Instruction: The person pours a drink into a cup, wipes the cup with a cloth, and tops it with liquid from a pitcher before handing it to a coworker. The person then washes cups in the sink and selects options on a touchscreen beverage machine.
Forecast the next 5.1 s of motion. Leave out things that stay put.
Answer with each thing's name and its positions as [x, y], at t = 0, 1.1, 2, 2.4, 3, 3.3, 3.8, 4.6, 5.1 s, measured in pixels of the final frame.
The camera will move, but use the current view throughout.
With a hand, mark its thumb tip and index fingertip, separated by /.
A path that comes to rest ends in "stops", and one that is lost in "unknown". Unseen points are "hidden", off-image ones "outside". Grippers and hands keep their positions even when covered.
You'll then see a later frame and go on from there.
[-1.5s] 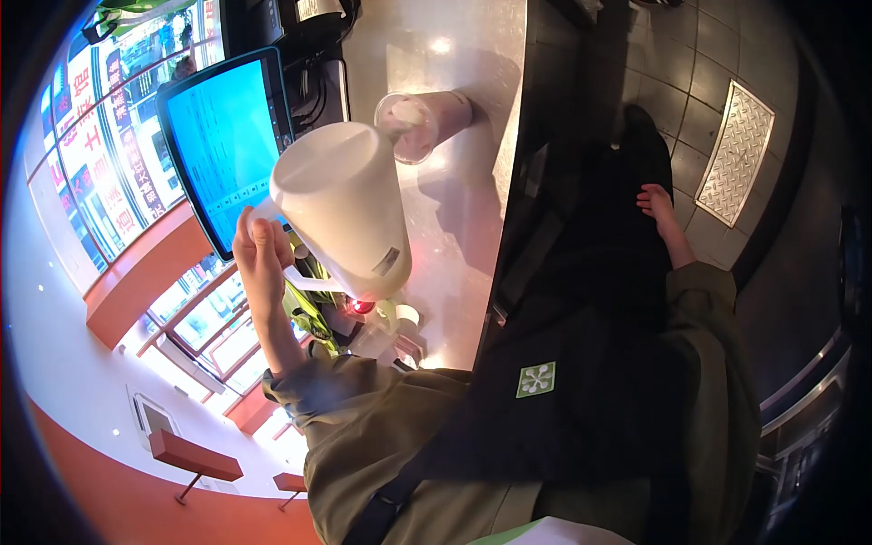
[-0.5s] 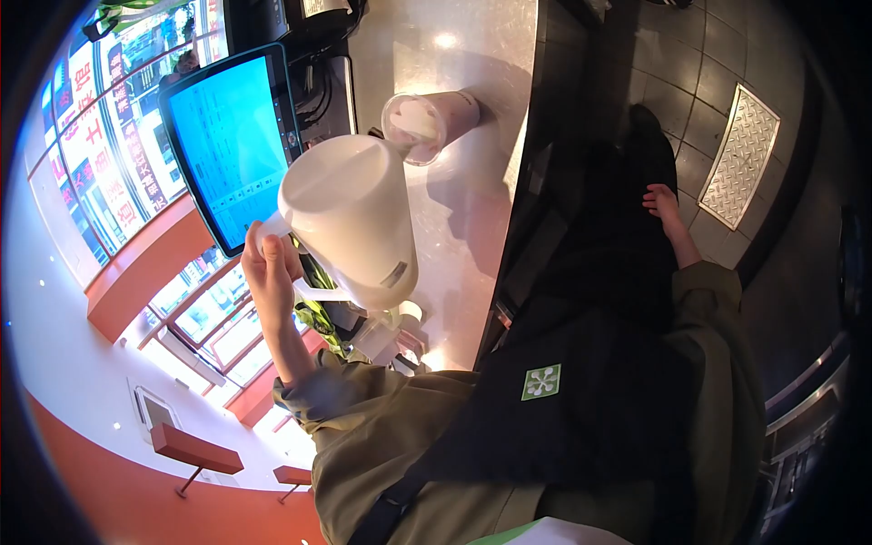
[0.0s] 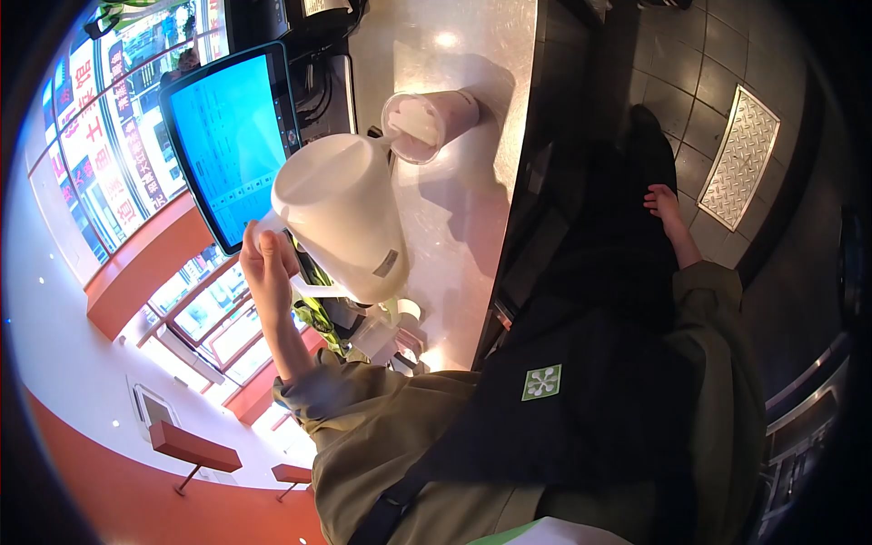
white lidded pitcher: [341, 215] [343, 223] [365, 237] [379, 231] [386, 229] [385, 228] [392, 210] stops
left hand: [261, 230]/[275, 236] [266, 240]/[279, 248] [286, 268]/[301, 261] [306, 296]/[321, 277] [311, 305]/[325, 271] [314, 303]/[324, 274] [322, 278]/[332, 252] stops

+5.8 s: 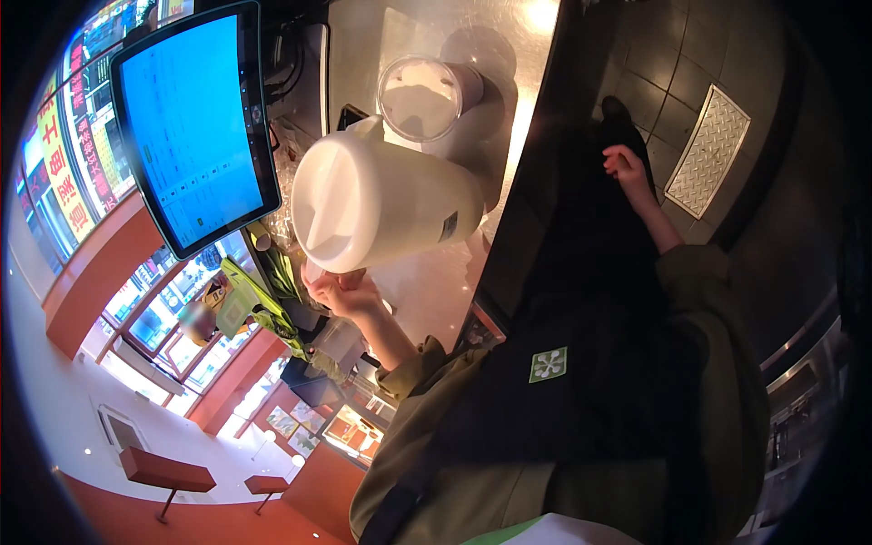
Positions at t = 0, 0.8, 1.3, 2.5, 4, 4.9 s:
white lidded pitcher: [381, 199] [369, 199] [357, 243] [568, 267] hidden hidden
plastic cup of pink drink: [428, 97] [410, 95] [429, 76] [471, 90] [471, 90] [427, 103]
steel fridge door: hidden hidden hidden [621, 84] [632, 69] hidden
left hand: [304, 283]/[317, 253] [301, 281]/[306, 253] [308, 331]/[298, 291] [530, 337]/[514, 310] [602, 162]/[599, 159] [486, 115]/[420, 111]
right hand: [614, 156]/[605, 153] [437, 128]/[401, 40] [447, 113]/[420, 28] [623, 114]/[630, 91] [662, 85]/[664, 60] [748, 160]/[742, 158]

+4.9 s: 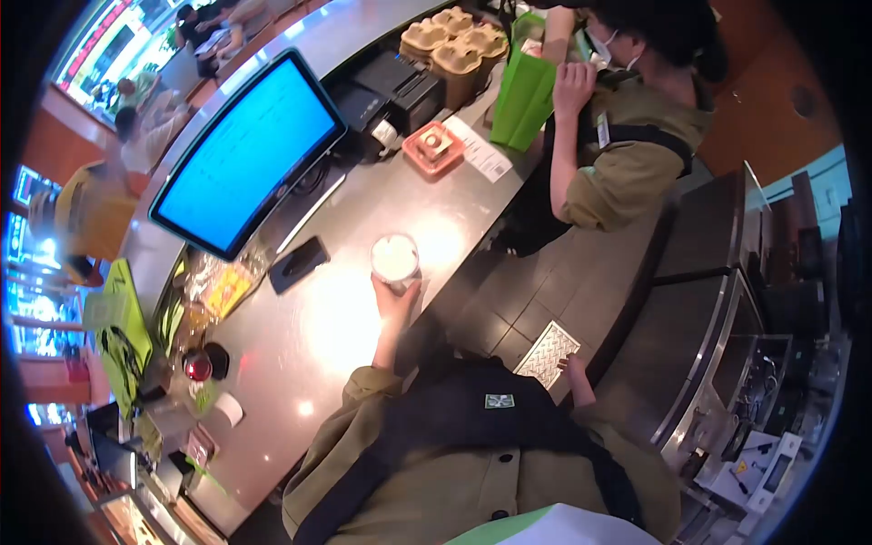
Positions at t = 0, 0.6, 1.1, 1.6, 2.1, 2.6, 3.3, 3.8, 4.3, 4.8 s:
plastic cup of pink drink: [396, 262] [402, 245] [420, 235] [443, 217] [443, 205] [448, 192] [456, 188] [461, 189] [476, 183] [472, 181]
left hand: [415, 285]/[379, 265] [417, 266]/[397, 242] [432, 255]/[413, 234] [458, 223]/[423, 208] [460, 212]/[418, 207] [470, 207]/[428, 192] [477, 202]/[447, 181] [480, 202]/[449, 179] [487, 209]/[471, 174] [480, 201]/[461, 165]
right hand: [565, 353]/[561, 354] [530, 349]/[525, 352] [540, 394]/[533, 398] [606, 379]/[601, 379] [646, 359]/[641, 360] [605, 325]/[600, 327] [573, 306]/[569, 309] [564, 281]/[560, 284] [564, 300]/[560, 304] [576, 320]/[569, 321]

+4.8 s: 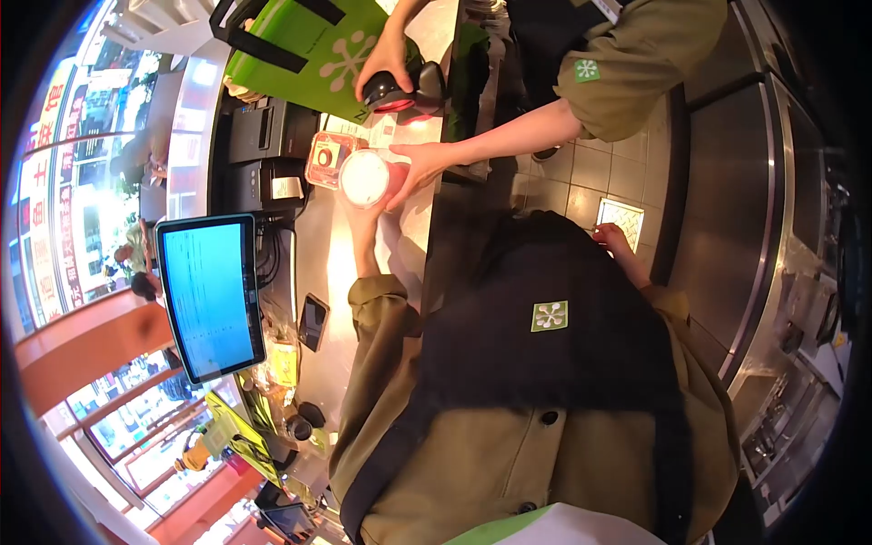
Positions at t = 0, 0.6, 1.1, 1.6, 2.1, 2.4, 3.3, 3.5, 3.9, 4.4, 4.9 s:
plastic cup of pink drink: [371, 178] [370, 166] [377, 152] stops
left hand: [390, 195]/[349, 172] [375, 195]/[353, 167] [391, 217]/[381, 211] [391, 217]/[383, 211] [474, 234]/[466, 227] [523, 238]/[513, 226] [675, 230]/[661, 217] [689, 164]/[675, 158] [743, 28]/[731, 19] unknown
right hand: [601, 224]/[596, 226] [598, 239]/[594, 240] [588, 227]/[584, 230] [584, 226]/[581, 227] [601, 283]/[602, 284] [621, 293]/[621, 286] [718, 207]/[713, 208] [730, 131]/[725, 130] [715, 15]/[711, 13] outside outside

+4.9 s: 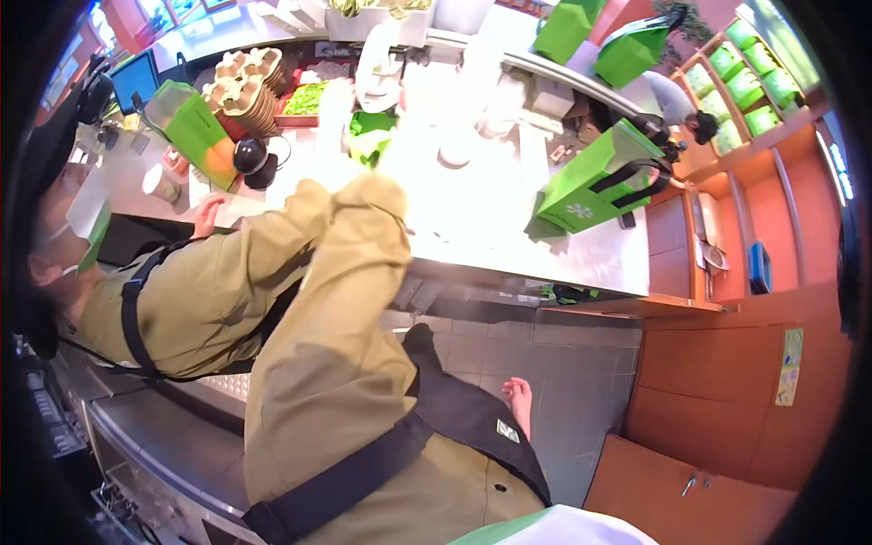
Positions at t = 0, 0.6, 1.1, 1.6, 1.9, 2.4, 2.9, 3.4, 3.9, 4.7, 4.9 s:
left hand: [428, 116]/[422, 118] [385, 388]/[386, 389] [341, 482]/[346, 482] [193, 453]/[199, 453] [122, 435]/[125, 433] [119, 462]/[121, 459] [139, 467]/[145, 469] [148, 463]/[153, 463] [126, 454]/[129, 453] [127, 478]/[130, 480] [131, 475]/[135, 476]
right hand: [512, 381]/[510, 378] [482, 316]/[479, 322] [323, 362]/[329, 367] [225, 363]/[230, 368] [170, 348]/[174, 351] [80, 401]/[82, 401] [118, 493]/[118, 493] [119, 494]/[120, 496] [123, 467]/[126, 467] [123, 465]/[130, 471] [123, 467]/[130, 473]

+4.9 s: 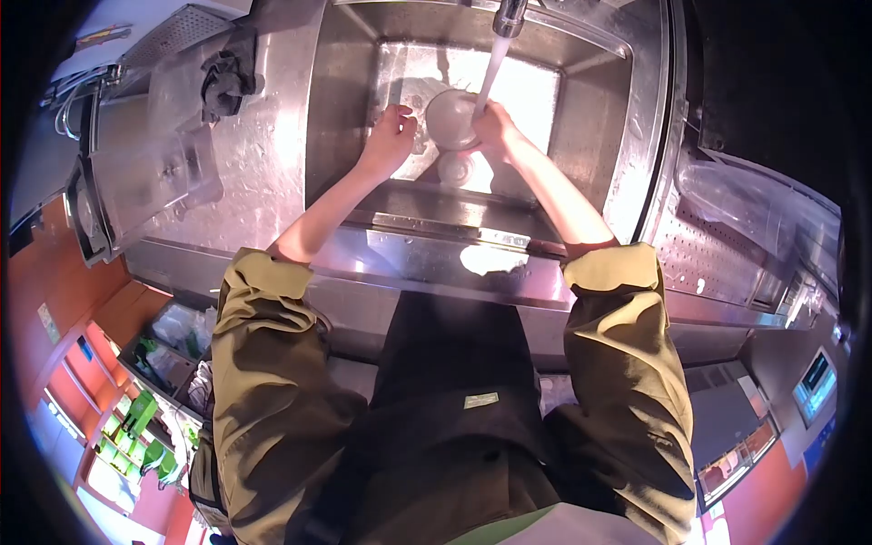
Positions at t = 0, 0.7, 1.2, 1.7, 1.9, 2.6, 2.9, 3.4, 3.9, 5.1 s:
clear plastic measuring jug: [455, 121] [457, 139] [447, 109] [491, 114] [501, 130] [492, 137] [471, 107] [472, 164] [465, 133] [719, 277]
left hand: [411, 119]/[405, 112] [407, 128]/[407, 124] [434, 120]/[428, 103] [485, 123]/[484, 119] [489, 133]/[496, 109] [479, 148]/[489, 119] [438, 133]/[437, 93] [477, 187]/[477, 141] [490, 110]/[498, 131] [441, 142]/[438, 131]
right hand: [477, 122]/[464, 95] [488, 136]/[471, 112] [467, 106]/[459, 97] [518, 110]/[512, 109] [519, 131]/[510, 108] [519, 144]/[502, 113] [504, 124]/[490, 98] [537, 147]/[508, 169] [507, 139]/[487, 151] [731, 288]/[756, 288]

